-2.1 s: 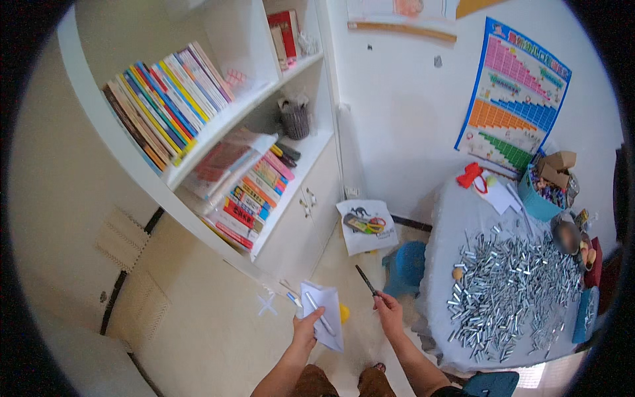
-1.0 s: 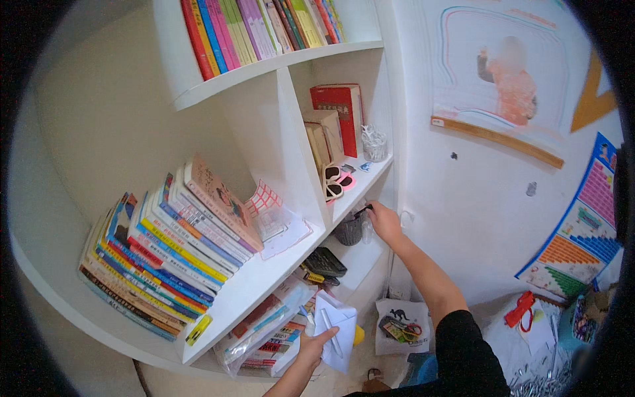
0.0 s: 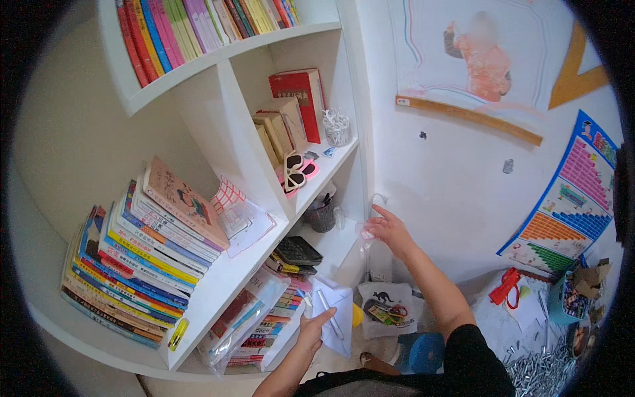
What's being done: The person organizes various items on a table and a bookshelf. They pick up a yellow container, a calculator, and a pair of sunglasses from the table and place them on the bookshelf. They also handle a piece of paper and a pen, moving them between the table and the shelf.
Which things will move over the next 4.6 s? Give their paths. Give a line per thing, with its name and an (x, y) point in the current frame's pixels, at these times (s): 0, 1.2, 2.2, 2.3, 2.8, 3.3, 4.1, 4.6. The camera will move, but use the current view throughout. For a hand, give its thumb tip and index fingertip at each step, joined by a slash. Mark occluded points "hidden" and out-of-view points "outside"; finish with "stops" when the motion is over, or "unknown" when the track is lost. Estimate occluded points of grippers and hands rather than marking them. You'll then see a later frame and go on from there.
bundle of white paper, pens and yellow container: (331, 316) (296, 345) outside outside outside outside outside outside
left hand: (333, 311)/(326, 301) (298, 344)/(291, 329) outside outside outside unknown
right hand: (372, 228)/(373, 207) (283, 260)/(275, 243) outside outside unknown

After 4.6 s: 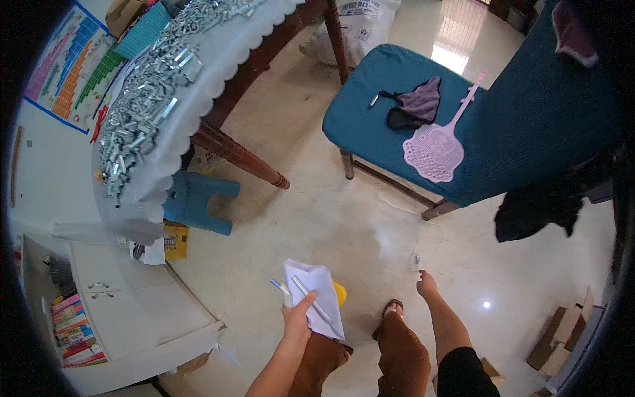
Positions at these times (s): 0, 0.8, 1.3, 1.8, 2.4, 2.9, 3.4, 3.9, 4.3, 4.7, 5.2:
bundle of white paper, pens and yellow container: (314, 298) (317, 287) (307, 347) (191, 341) (159, 80) (195, 66) (182, 38) (153, 61) (152, 59) (151, 58) (147, 64)
thin white string: (422, 250) (410, 258) (465, 280) (486, 271) hidden hidden hidden hidden hidden hidden hidden
small metal bolt: (374, 100) (374, 100) (374, 100) (374, 100) (374, 100) (373, 110) outside hidden hidden hidden hidden
left hand: (314, 293)/(305, 283) (318, 285)/(308, 275) (309, 344)/(293, 315) (150, 337)/(155, 238) (151, 69)/(157, 79) (190, 60)/(190, 71) (177, 30)/(178, 47) (146, 55)/(149, 70) (144, 50)/(146, 71) (148, 49)/(148, 67) (143, 54)/(143, 75)
right hand: (419, 281)/(421, 270) (409, 264)/(410, 260) (501, 277)/(507, 260) (520, 217)/(509, 216) (388, 141)/(395, 140) (374, 123)/(385, 119) outside (311, 3)/outside outside (265, 23)/(262, 13) (241, 20)/(238, 14)

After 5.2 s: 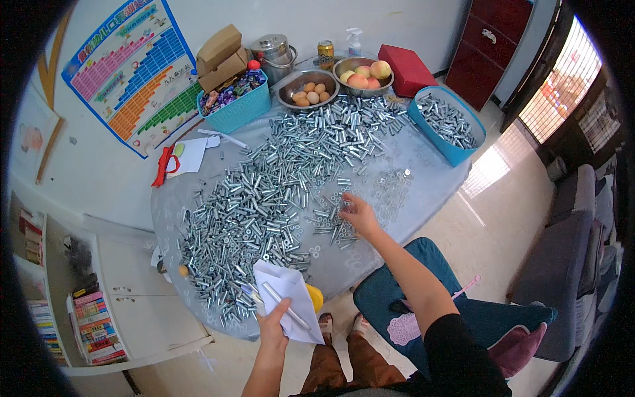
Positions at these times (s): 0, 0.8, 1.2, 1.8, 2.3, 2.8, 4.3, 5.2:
bundle of white paper, pens and yellow container: (287, 301) (290, 299) (299, 295) (360, 303) (387, 331) (439, 327) (426, 234) (377, 264)
teal covered chair: (456, 313) (456, 313) (456, 313) (448, 325) (447, 337) (469, 378) hidden (428, 357)
left hand: (288, 302)/(274, 288) (291, 301)/(278, 287) (299, 295)/(287, 279) (365, 307)/(350, 279) (397, 333)/(381, 304) (450, 329)/(439, 301) (432, 235)/(412, 236) (379, 265)/(371, 269)
right hand: (342, 216)/(342, 202) (364, 226)/(364, 220) (467, 265)/(476, 250) (508, 359)/(503, 350) (498, 378)/(500, 367) outside (459, 199)/(447, 191) (378, 205)/(369, 200)

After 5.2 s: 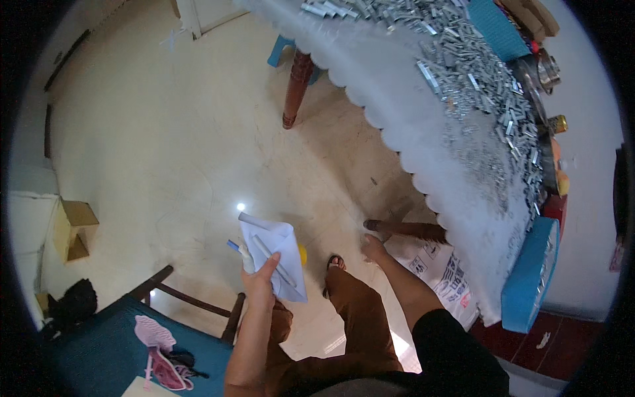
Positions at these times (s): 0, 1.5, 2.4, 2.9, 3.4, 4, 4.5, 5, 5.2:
bundle of white paper, pens and yellow container: (274, 257) (280, 213) (281, 216) (271, 222) (266, 224) (244, 264) (468, 182) (582, 157) (567, 195)
few small metal fasteners: (374, 181) (374, 181) (364, 200) (359, 209) (354, 213) (305, 247) hidden hidden hidden
left hand: (274, 258)/(262, 247) (281, 212)/(271, 207) (283, 214)/(272, 210) (274, 219)/(263, 215) (269, 220)/(257, 216) (247, 258)/(230, 244) (522, 176)/(351, 97) (598, 155)/(553, 101) (584, 187)/(551, 146)
right hand: (360, 251)/(363, 237) (376, 219)/(383, 204) (399, 224)/(401, 222) (378, 220)/(379, 219) (283, 210)/(283, 214) (301, 225)/(294, 206) (508, 129)/(494, 120) (556, 175)/(543, 163) (569, 279)/(557, 261)

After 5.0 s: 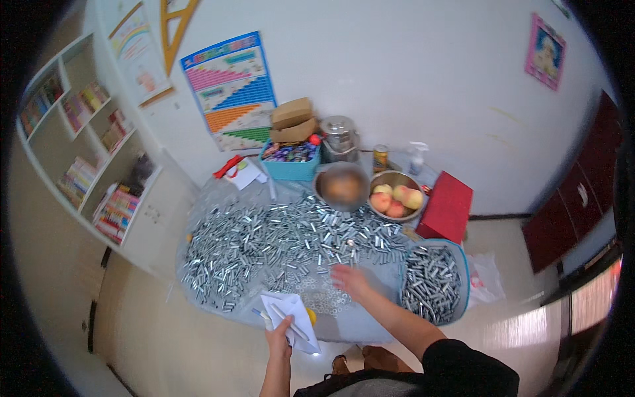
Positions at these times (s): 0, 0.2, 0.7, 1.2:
bundle of white paper, pens and yellow container: (290, 322) (304, 321) (364, 319) (434, 341)
left hand: (292, 318)/(280, 309) (305, 317)/(297, 306) (369, 316)/(365, 303) (443, 340)/(440, 325)
right hand: (339, 273)/(337, 266) (366, 314)/(362, 307) (413, 345)/(411, 336) (448, 344)/(441, 336)

